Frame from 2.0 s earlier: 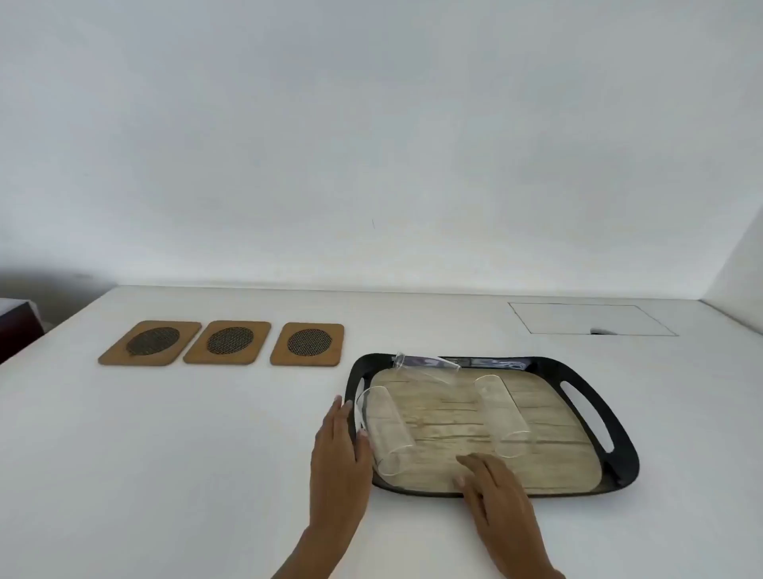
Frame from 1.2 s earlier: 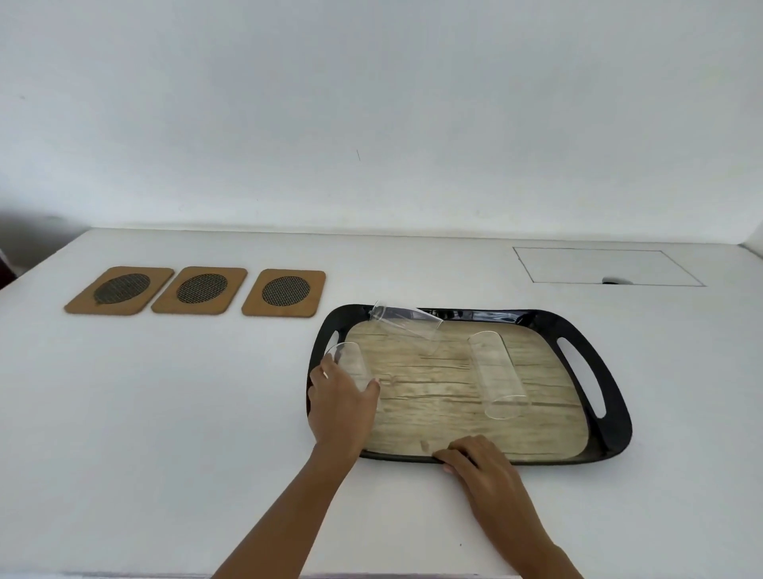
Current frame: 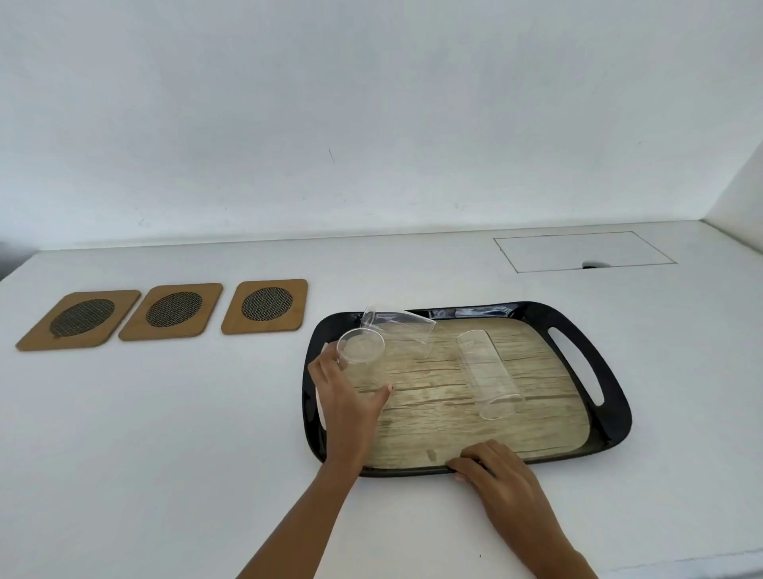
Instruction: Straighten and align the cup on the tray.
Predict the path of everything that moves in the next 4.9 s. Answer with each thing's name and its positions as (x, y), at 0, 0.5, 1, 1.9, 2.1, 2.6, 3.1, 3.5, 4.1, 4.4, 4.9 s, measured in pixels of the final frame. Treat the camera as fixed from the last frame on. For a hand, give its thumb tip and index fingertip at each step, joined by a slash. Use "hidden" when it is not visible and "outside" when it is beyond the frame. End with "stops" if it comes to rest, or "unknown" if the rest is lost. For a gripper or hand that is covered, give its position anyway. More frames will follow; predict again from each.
clear drinking glass: (401, 327) (401, 327) (401, 327) (387, 321) (384, 320) (415, 315) (436, 330) (437, 352) stops
clear drinking glass: (490, 374) (490, 374) (490, 374) (490, 374) (490, 374) (490, 374) (490, 374) (490, 374) (490, 374) (490, 374) (489, 356)
left hand: (395, 387)/(344, 344) (396, 389)/(337, 339) (413, 340)/(394, 291) (416, 300)/(362, 324) (410, 308)/(353, 329) (442, 310)/(389, 306) (459, 346)/(417, 306) (460, 366)/(417, 324) (472, 356)/(429, 311) (483, 381)/(537, 348) (516, 359)/(508, 344)
right hand: (465, 471)/(457, 467) (460, 464)/(460, 461) (540, 426)/(536, 414) (615, 385)/(610, 377) (612, 388)/(608, 380) (612, 387)/(607, 383) (614, 387)/(609, 383) stops

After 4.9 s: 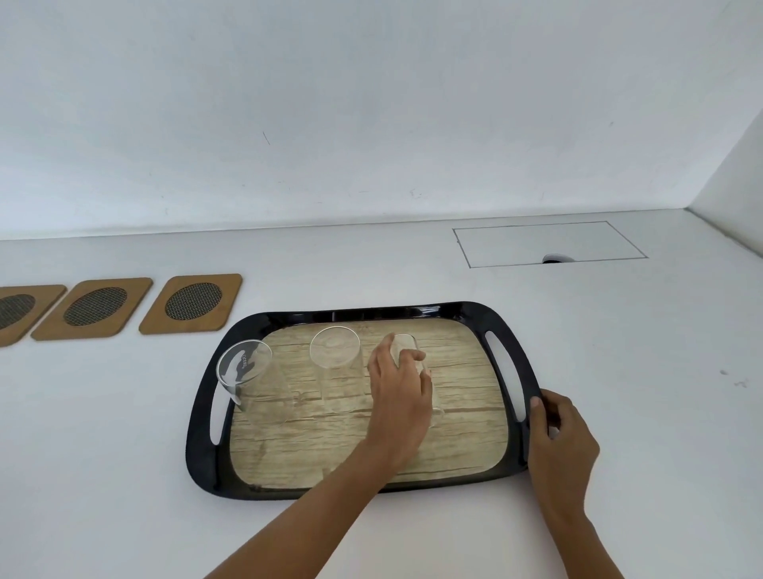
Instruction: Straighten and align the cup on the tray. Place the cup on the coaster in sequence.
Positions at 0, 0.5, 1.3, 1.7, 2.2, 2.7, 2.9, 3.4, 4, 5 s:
clear drinking glass: (256, 386) (256, 386) (256, 386) (256, 386) (256, 386) (256, 386) (256, 386) (256, 386) (241, 383) (95, 301)
clear drinking glass: (408, 364) (405, 357) (422, 345) (422, 351) stops
left hand: (426, 371)/(423, 353) (429, 369)/(371, 337) (447, 367)/(410, 303) (447, 371)/(416, 310) (454, 376)/(410, 312) (359, 381)/(349, 350) (252, 392)/(231, 363) (260, 394)/(213, 345) (251, 393)/(220, 348) (112, 295)/(75, 272)
right hand: (540, 401)/(533, 397) (539, 402)/(534, 399) (540, 400)/(534, 395) (540, 399)/(534, 394) (539, 400)/(534, 396) (524, 421)/(538, 395) (444, 448)/(448, 416) (357, 461)/(377, 440) (364, 459)/(376, 438) (137, 422)/(146, 387)

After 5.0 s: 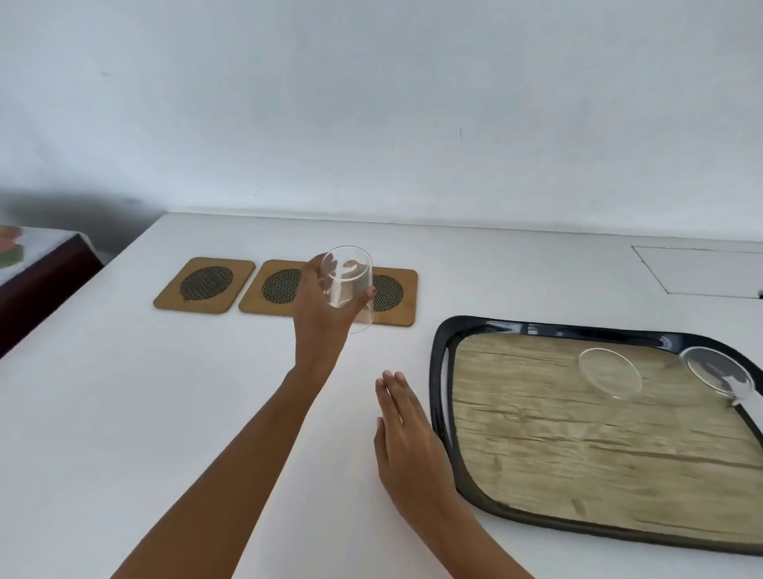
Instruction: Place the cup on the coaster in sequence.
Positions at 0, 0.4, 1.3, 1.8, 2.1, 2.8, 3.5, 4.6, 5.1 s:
clear drinking glass: (348, 289) (361, 269) (377, 265) stops
clear drinking glass: (595, 394) (595, 394) (595, 394) (595, 394) (595, 394) (596, 397) (398, 309) (267, 256) (283, 259)
left hand: (375, 286)/(335, 259) (377, 268)/(350, 242) (392, 272)/(362, 231) (394, 282)/(388, 260) (516, 365)/(507, 314) (620, 432)/(595, 351) (424, 335)/(389, 274) (281, 254)/(251, 227) (295, 261)/(269, 231)
right hand: (384, 415)/(382, 379) (370, 382)/(391, 359) (369, 379)/(393, 353) (405, 391)/(397, 371) (548, 459)/(540, 436) (625, 502)/(654, 495) (462, 398)/(486, 367) (340, 365)/(365, 337) (342, 366)/(366, 336)

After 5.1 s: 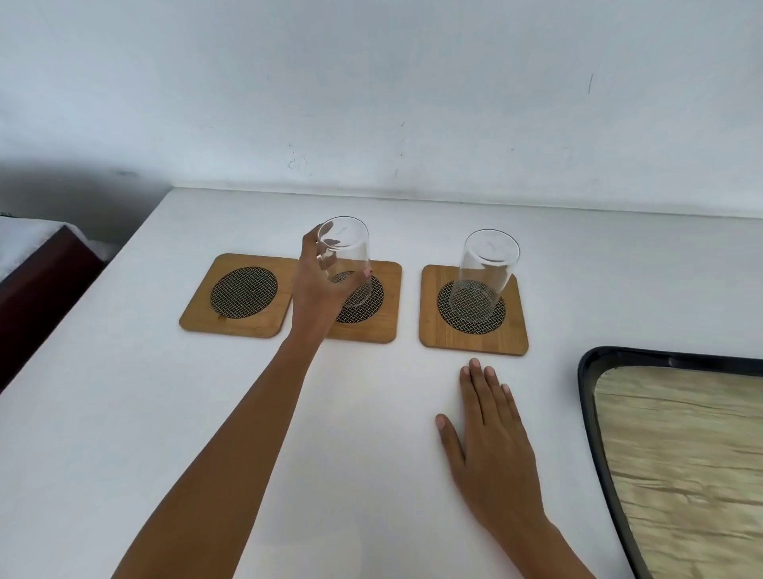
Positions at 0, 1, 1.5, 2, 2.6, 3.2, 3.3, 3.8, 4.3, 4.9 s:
clear drinking glass: outside outside outside outside outside outside outside (669, 391) (305, 338) (211, 290)
left hand: (372, 271)/(333, 228) (359, 284)/(327, 247) (540, 358)/(563, 336) outside outside outside outside (750, 430)/(673, 350) (344, 362)/(281, 317) (242, 292)/(191, 256)
right hand: (447, 417)/(471, 372) (451, 422)/(466, 378) (676, 532)/(657, 478) outside outside outside outside (753, 521)/(762, 463) (403, 447)/(422, 393) (324, 402)/(345, 356)

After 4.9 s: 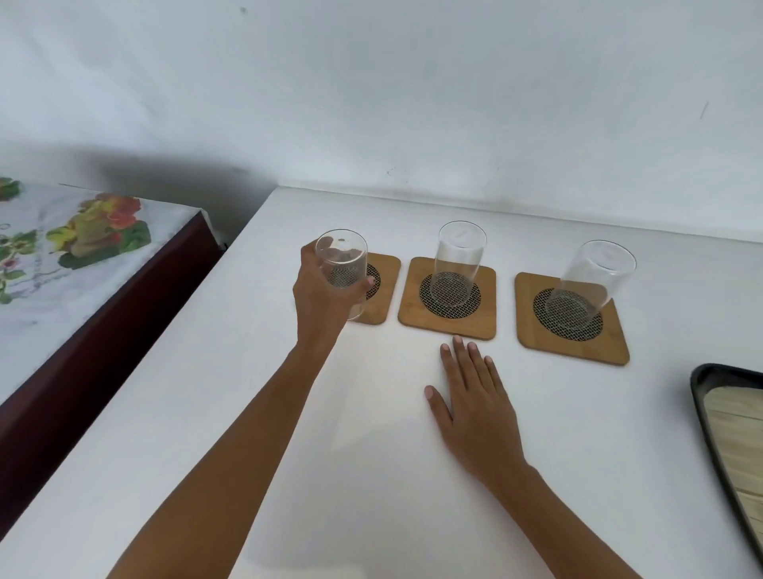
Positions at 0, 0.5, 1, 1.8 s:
clear drinking glass: (343, 275) (347, 251) stops
left hand: (374, 278)/(332, 242) (375, 253)/(338, 222) (374, 256)/(339, 226) (371, 260)/(320, 229)

